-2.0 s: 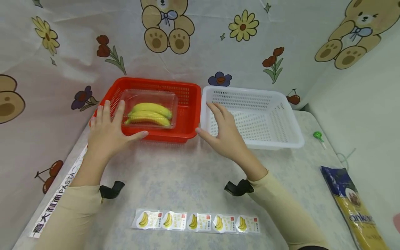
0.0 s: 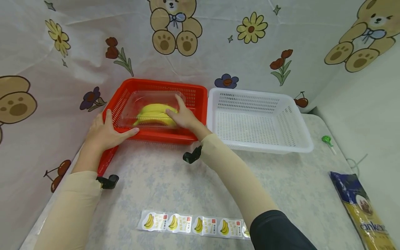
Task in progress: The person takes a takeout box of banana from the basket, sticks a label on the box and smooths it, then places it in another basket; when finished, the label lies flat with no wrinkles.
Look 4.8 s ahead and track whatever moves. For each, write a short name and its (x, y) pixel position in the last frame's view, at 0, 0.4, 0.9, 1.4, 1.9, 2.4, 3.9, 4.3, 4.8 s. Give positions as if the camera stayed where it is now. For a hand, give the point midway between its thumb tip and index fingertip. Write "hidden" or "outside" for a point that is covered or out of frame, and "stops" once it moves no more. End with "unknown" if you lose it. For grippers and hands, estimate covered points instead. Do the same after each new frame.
clear plastic takeout box of bananas: (153, 110) (153, 105) (161, 99) (167, 97) (178, 102) (186, 111) (196, 175) (207, 179) (226, 173)
left hand: (123, 119) (122, 120) (124, 116) (137, 98) (153, 98) (159, 107) (167, 180) (181, 183) (204, 175)
right hand: (172, 102) (174, 95) (185, 89) (195, 88) (211, 93) (219, 105) (232, 176) (241, 183) (261, 178)

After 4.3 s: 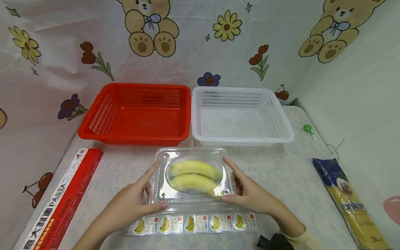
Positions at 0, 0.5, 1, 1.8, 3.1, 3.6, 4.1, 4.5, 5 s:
clear plastic takeout box of bananas: (193, 177) (212, 170) (223, 170) (230, 169) stops
left hand: (166, 183) (189, 174) (201, 170) (208, 168) (243, 219) (243, 222) (244, 223) (243, 221) (244, 225)
right hand: (226, 178) (245, 172) (255, 170) (264, 169) (259, 221) (253, 223) (252, 220) (252, 218) (254, 216)

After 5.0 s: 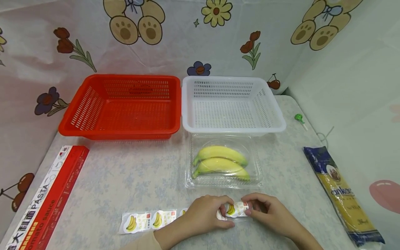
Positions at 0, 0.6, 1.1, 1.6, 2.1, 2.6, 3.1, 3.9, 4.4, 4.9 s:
white banana label sticker: (237, 209) (240, 201) (233, 164) (226, 154) (225, 154) stops
left hand: (238, 217) (238, 201) (229, 163) (222, 153) (221, 153) (218, 158) (218, 158) (220, 158) (221, 157) (216, 161)
right hand: (247, 207) (253, 197) (245, 167) (236, 156) (235, 155) (237, 158) (237, 159) (237, 158) (235, 158) (237, 161)

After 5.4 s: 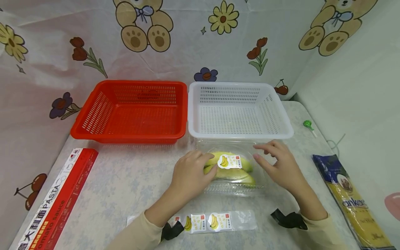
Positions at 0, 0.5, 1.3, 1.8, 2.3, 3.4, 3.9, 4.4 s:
clear plastic takeout box of bananas: (229, 167) (229, 167) (228, 169) (223, 181) (227, 176) (236, 103) (236, 108) (236, 115)
white banana label sticker: (229, 162) (229, 162) (228, 164) (224, 176) (228, 171) (236, 93) (238, 100) (239, 108)
left hand: (217, 163) (207, 160) (206, 166) (197, 178) (192, 172) (210, 92) (219, 95) (222, 102)
right hand: (258, 152) (286, 125) stops

